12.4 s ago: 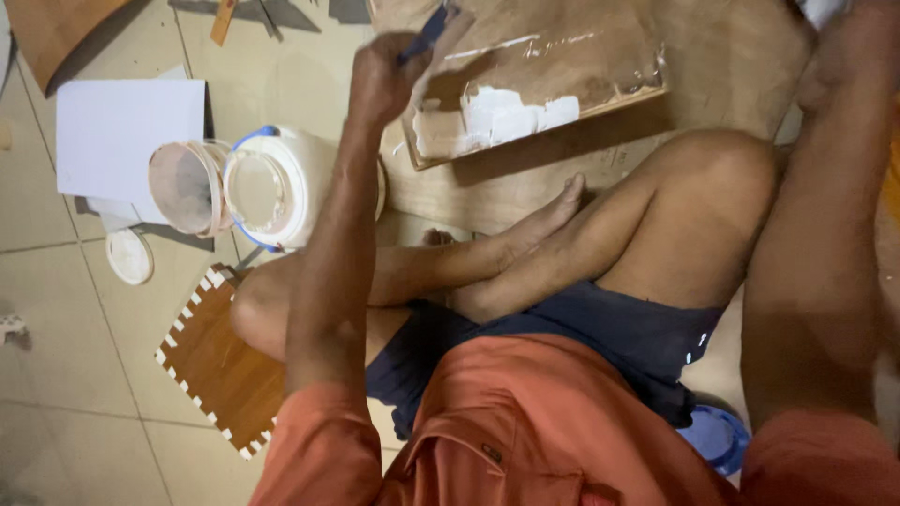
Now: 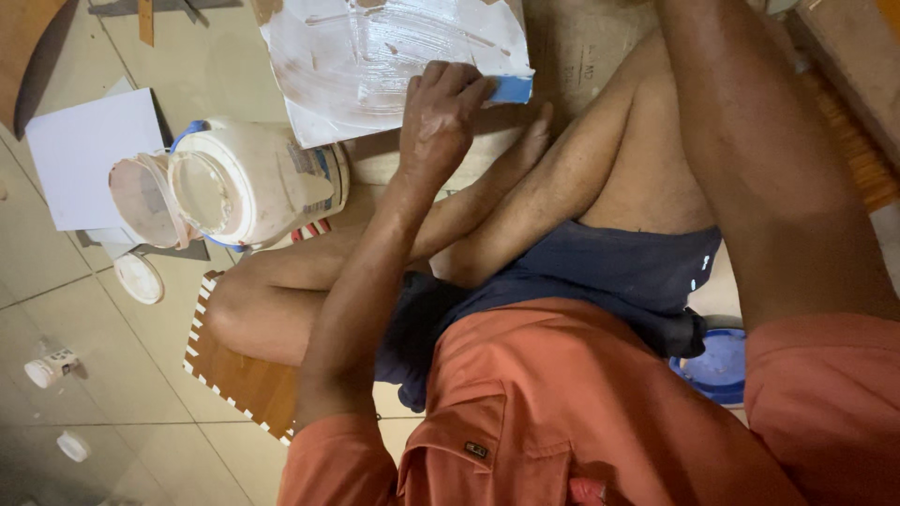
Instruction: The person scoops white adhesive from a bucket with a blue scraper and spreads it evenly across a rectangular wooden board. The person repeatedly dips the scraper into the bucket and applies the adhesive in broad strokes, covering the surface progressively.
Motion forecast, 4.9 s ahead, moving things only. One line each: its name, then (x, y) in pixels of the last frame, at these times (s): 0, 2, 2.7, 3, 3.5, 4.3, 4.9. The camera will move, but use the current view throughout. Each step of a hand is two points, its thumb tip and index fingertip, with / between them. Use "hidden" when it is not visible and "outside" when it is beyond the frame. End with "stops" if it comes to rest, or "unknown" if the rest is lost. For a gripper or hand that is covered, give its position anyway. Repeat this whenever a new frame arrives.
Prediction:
blue scraper: (508, 90) hidden outside outside outside outside outside

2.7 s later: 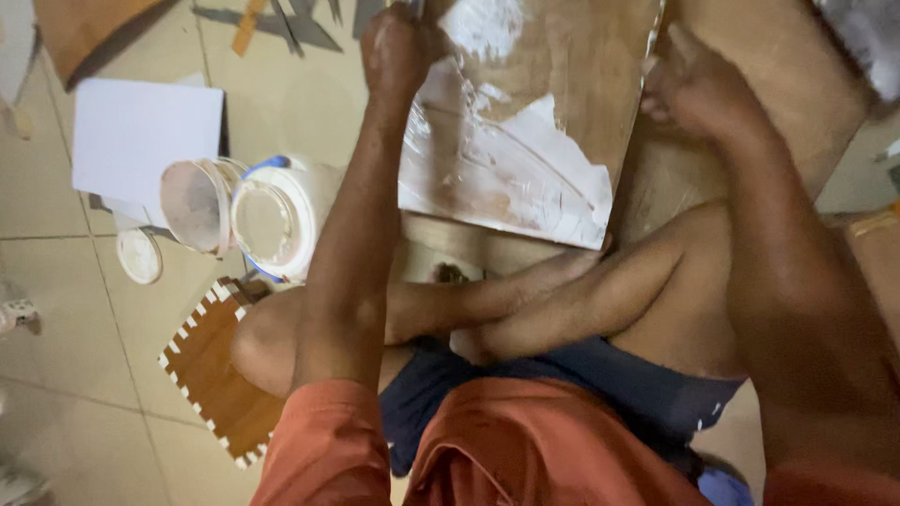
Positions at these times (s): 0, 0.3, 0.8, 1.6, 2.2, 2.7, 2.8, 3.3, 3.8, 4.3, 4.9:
blue scraper: (416, 8) (608, 62) (408, 44) (456, 21) (534, 116) (457, 110) (521, 146) (534, 176) (512, 179) (512, 170) (511, 167)
rectangular wooden board: (527, 98) (510, 109) (517, 104) (519, 104) (530, 110) (538, 125) (545, 124) (561, 121) (490, 122) stops
left hand: (426, 17)/(420, 27) (582, 100)/(584, 96) (408, 60)/(407, 61) (471, 19)/(463, 22) (509, 142)/(518, 130) (448, 146)/(452, 143) (501, 180)/(503, 178) (516, 207)/(521, 196) (495, 213)/(500, 199) (497, 205)/(499, 193) (496, 199)/(499, 188)
right hand: (650, 63)/(675, 21) (699, 12)/(684, 34) (696, 22)/(678, 27) (712, 9)/(695, 16) (723, 15)/(705, 17) (693, 48)/(680, 29) (715, 44)/(702, 18) (761, 47)/(745, 24) (530, 97)/(514, 90) (546, 100)/(525, 97) (533, 99)/(513, 90)

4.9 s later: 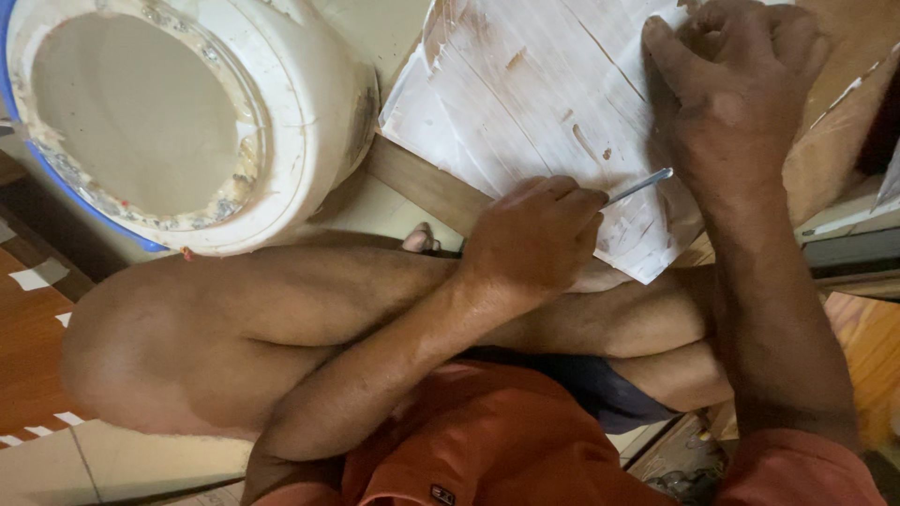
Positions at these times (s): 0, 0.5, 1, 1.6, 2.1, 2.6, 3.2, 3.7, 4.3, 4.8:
blue scraper: (637, 187) (636, 186) (632, 182) (614, 178) (612, 176) (577, 145) (601, 102) (648, 122) (689, 140) hidden
rectangular wooden board: (605, 84) (605, 84) (605, 84) (605, 84) (605, 84) (605, 84) (594, 78) (601, 62) (600, 43) (587, 45)
left hand: (594, 217)/(598, 200) (595, 215)/(599, 197) (589, 209)/(592, 196) (579, 205)/(578, 193) (577, 204)/(578, 192) (548, 165)/(549, 163) (555, 127)/(556, 131) outside (660, 129)/(641, 124) outside
right hand: (671, 79)/(661, 55) (674, 79)/(657, 57) (660, 96)/(641, 73) (665, 91)/(648, 66) (670, 74)/(660, 53) (779, 98)/(819, 31) (775, 119)/(863, 56) (795, 99)/(802, 82) (819, 70)/(794, 70) (816, 45)/(773, 52)

